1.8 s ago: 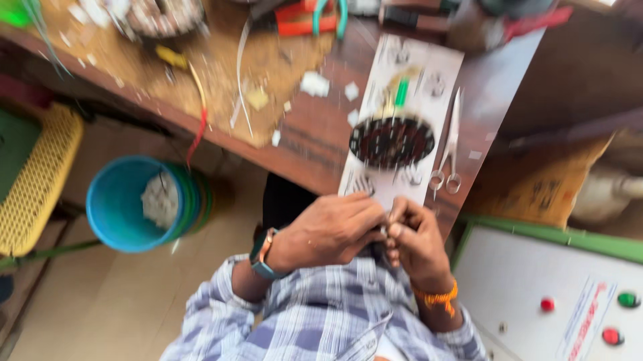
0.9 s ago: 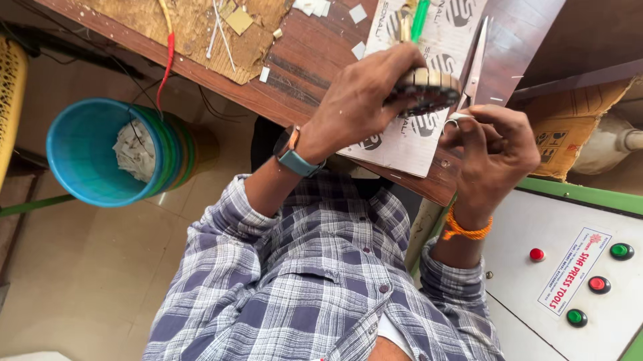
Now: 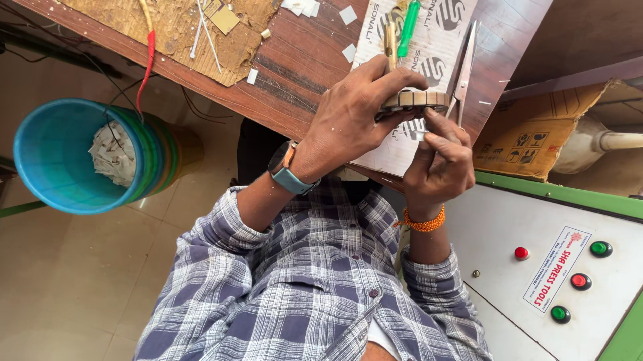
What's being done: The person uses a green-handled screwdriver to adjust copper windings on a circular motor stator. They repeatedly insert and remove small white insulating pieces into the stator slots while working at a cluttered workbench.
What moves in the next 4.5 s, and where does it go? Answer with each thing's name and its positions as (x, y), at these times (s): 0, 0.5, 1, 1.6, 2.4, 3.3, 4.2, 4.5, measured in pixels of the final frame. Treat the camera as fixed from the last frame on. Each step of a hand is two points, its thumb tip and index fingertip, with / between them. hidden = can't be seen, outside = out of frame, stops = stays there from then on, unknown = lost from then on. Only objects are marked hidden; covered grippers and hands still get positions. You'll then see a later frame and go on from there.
circular motor stator with shaft: (412, 101) (410, 101) (404, 110) (404, 113) (410, 118) (416, 119) (399, 129) (384, 142)
small white insulating piece: (420, 133) (412, 138) (438, 111) (434, 120) (429, 132) (421, 126) hidden hidden
left hand: (418, 116)/(424, 80) (411, 113)/(417, 87) (414, 110)/(408, 84) (412, 119)/(415, 91) (404, 132)/(406, 105) (408, 128)/(409, 103) (407, 132)/(398, 110) (398, 151)/(394, 126)
right hand: (427, 129)/(436, 136) (419, 126)/(428, 133) (451, 108)/(455, 111) (431, 118)/(433, 113) (439, 124)/(440, 124) (435, 131)/(430, 130) (420, 133)/(414, 132) (398, 142)/(425, 137)

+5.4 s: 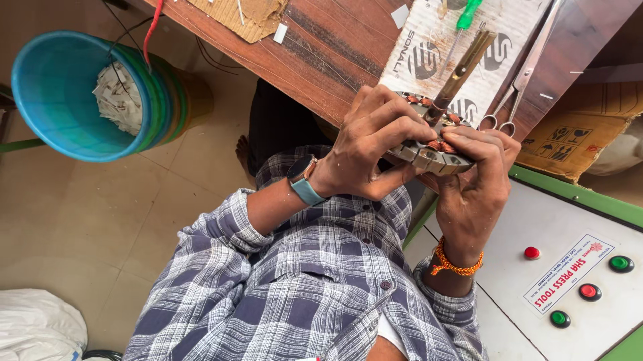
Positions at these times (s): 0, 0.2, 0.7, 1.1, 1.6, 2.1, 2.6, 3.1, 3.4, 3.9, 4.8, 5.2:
circular motor stator with shaft: (428, 138) (428, 140) (425, 140) (426, 127) (428, 124) (431, 112) (450, 110) (449, 104) (446, 113) (481, 84) (440, 80) (453, 86)
left hand: (415, 169)/(430, 135) (414, 168)/(429, 137) (412, 171)/(426, 137) (422, 152)/(419, 120) (415, 148)/(440, 121) (421, 125)/(438, 104) (429, 126)/(462, 81) (448, 123)/(465, 85) (442, 128)/(475, 94) (478, 123)/(489, 67) (424, 101)/(456, 67) (437, 89)/(481, 66)
right hand: (429, 157)/(449, 142) (424, 156)/(447, 144) (427, 165)/(447, 143) (427, 145)/(450, 115) (432, 137)/(455, 118) (439, 120)/(464, 99) (452, 147)/(498, 131) (447, 139)/(468, 119) (449, 148)/(512, 134) (434, 163)/(527, 136) (480, 137)/(484, 120) (482, 122)/(481, 105)

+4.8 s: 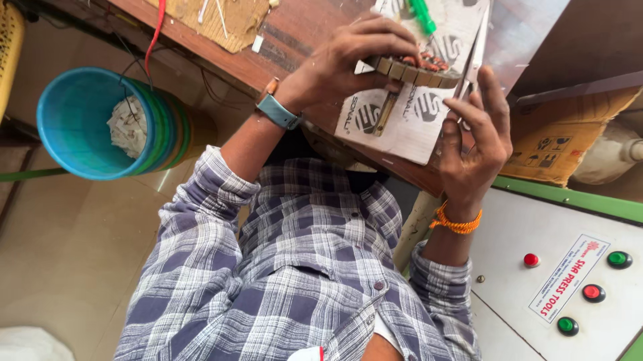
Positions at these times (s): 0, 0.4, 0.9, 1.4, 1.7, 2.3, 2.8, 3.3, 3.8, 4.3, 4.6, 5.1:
circular motor stator with shaft: (412, 69) (423, 74) (417, 49) (419, 53) (418, 62) (428, 75) (423, 81) (433, 47) stops
steel scissors: (471, 68) (471, 68) (471, 68) (471, 68) (471, 68) (471, 68) (471, 68) (471, 68) (471, 68) (483, 105) (510, 107) (543, 213)
small white insulating square: outside outside outside outside outside outside outside outside outside (307, 110) (294, 83) (365, 109)
left hand: (398, 86)/(419, 51) (406, 74)/(438, 45) (415, 62)/(425, 22) (419, 55)/(421, 34) (419, 63)/(426, 45) (415, 91)/(432, 49) (402, 87)/(424, 51) outside (358, 38)/(347, 10) (305, 123)/(310, 109) (290, 82)/(287, 78) (351, 115)/(362, 107)
right hand: (450, 115)/(450, 98) (451, 103)/(446, 85) (436, 82)/(430, 57) (451, 90)/(436, 68) (446, 84)/(437, 77) (437, 90)/(457, 39) (430, 97)/(430, 42) (468, 103)/(476, 87) (475, 101)/(486, 99) (470, 135)/(485, 122) (478, 154)/(500, 128) (451, 212)/(454, 199)

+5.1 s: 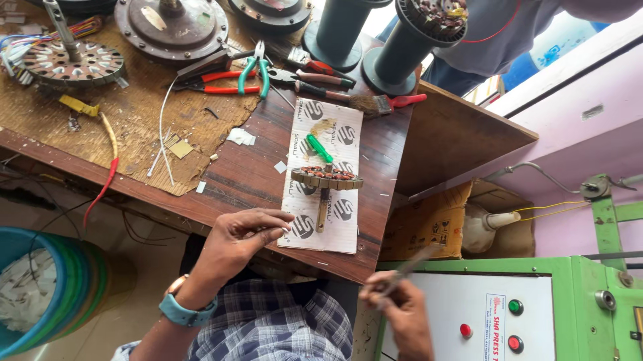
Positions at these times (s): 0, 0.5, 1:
steel scissors: (404, 272) (322, 269) (306, 258)
left hand: (277, 234)/(284, 227) (302, 234)/(304, 225) (310, 231)/(311, 228)
right hand: (373, 298)/(372, 286) (311, 336)/(306, 296) (309, 328)/(295, 287)

